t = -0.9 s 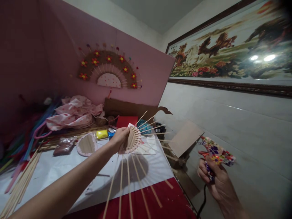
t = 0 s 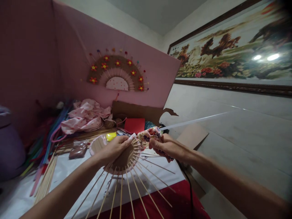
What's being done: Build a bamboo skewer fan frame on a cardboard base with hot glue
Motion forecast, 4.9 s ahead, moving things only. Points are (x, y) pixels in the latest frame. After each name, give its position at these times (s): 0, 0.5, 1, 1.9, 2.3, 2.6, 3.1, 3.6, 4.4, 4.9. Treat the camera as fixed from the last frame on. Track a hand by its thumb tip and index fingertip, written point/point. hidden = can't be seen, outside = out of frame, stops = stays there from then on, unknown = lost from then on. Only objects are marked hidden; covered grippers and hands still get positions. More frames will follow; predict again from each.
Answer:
right hand: (149, 139)/(150, 149) (145, 140)/(151, 149) (145, 140)/(154, 150) (144, 141)/(155, 149) (144, 142)/(155, 151) (144, 140)/(156, 150) (146, 138)/(155, 147) (145, 139)/(157, 148) (146, 140)/(158, 149) (144, 140)/(155, 149)

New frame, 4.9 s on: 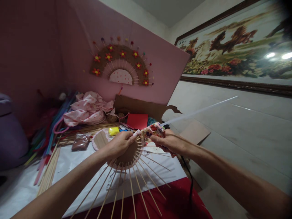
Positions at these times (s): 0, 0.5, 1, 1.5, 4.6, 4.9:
bamboo skewer fan frame on cardboard base: (128, 151) (128, 151) (128, 151) (127, 148) (110, 126) (123, 139)
floral patterned hot glue gun: (154, 130) (153, 130) (154, 129) (157, 125) (157, 158) (157, 158)
single bamboo skewer: hidden hidden hidden hidden (153, 132) (153, 126)
left hand: (140, 135)/(136, 143) (139, 134)/(136, 144) (140, 134)/(136, 144) (135, 134)/(131, 141) (113, 118)/(117, 118) (128, 126)/(129, 130)
right hand: (150, 136)/(160, 146) (148, 137)/(160, 146) (149, 136)/(160, 146) (154, 128)/(155, 138) (149, 135)/(151, 136) (151, 126)/(152, 127)

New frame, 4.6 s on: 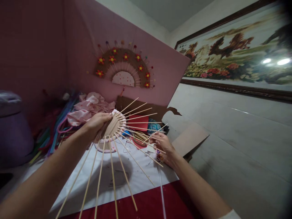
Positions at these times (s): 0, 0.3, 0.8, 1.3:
bamboo skewer fan frame on cardboard base: (114, 126) (127, 139) (131, 146) (132, 147)
single bamboo skewer: (155, 133) (155, 127) (150, 126) (151, 128)
left hand: (117, 119)/(120, 119) (131, 126)/(132, 130) (138, 133)/(137, 137) (138, 135)/(139, 139)
right hand: (151, 135)/(153, 137) (153, 127)/(154, 128) (149, 124)/(150, 125) (149, 126)/(150, 126)

